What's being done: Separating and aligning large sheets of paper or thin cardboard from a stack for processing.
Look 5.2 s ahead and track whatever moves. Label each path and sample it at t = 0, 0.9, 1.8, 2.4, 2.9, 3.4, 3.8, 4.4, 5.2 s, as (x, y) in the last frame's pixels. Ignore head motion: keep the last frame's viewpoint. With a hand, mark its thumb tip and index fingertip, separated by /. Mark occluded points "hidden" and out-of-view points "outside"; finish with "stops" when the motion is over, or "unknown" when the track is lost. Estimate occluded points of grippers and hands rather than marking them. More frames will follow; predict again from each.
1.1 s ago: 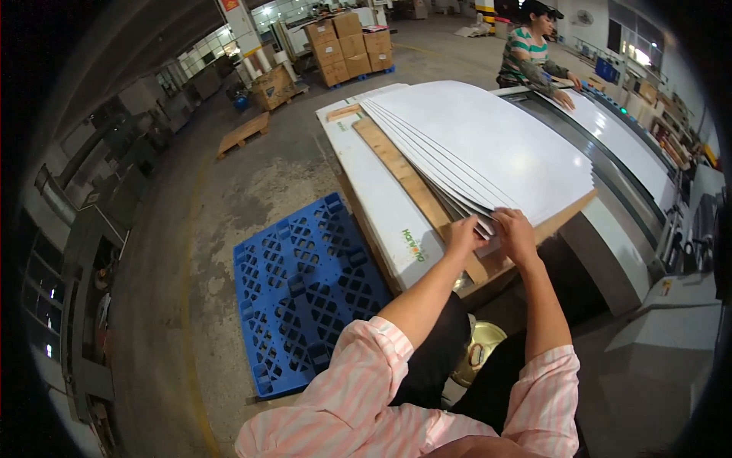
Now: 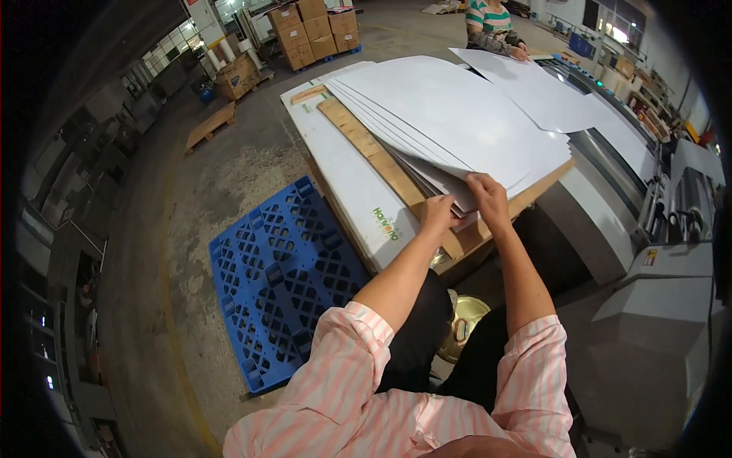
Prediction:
fanned stack of large white sheets: (451, 128) (456, 126) (455, 127) (483, 123) (492, 134) (488, 137) (484, 135) (483, 133) (459, 126)
left hand: (453, 193)/(459, 201) (451, 195)/(457, 195) (447, 194)/(443, 191) (457, 198)/(463, 202) (433, 192)/(435, 193) (424, 175)/(427, 178) (423, 175)/(422, 176) (422, 187)/(420, 184) (449, 206)/(447, 202)
right hand: (470, 181)/(470, 178) (473, 201)/(467, 189) (472, 191)/(472, 183) (483, 184)/(482, 174) (454, 192)/(453, 187) (452, 192)/(451, 189) (448, 198)/(453, 195) (449, 192)/(453, 188) (464, 199)/(461, 194)

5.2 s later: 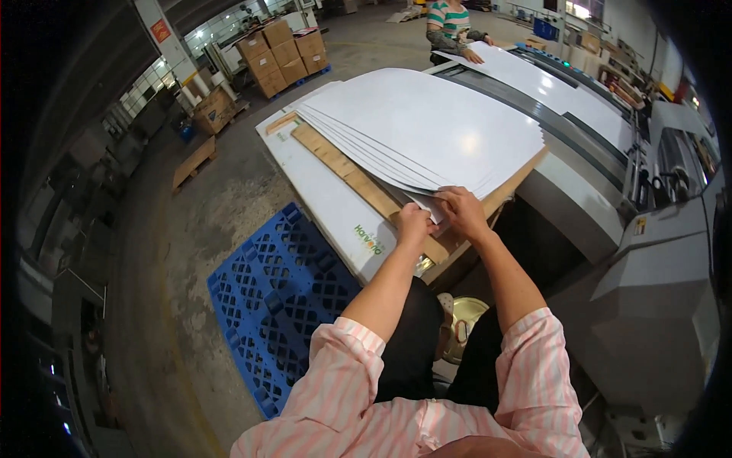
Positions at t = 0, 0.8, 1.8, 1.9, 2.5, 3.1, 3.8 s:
fanned stack of large white sheets: (426, 132) (428, 135) (416, 137) (416, 136) (444, 135) (475, 148) (475, 148)
left hand: (428, 211)/(427, 208) (410, 195)/(410, 189) (420, 209)/(422, 213) (418, 210)/(420, 213) (395, 193)/(386, 180) (560, 343)/(572, 327) (561, 357)/(571, 345)
right hand: (442, 202)/(439, 198) (445, 211)/(436, 195) (440, 196)/(437, 191) (437, 204)/(433, 198) (444, 223)/(444, 214) (593, 352)/(599, 345) (550, 443)/(546, 438)

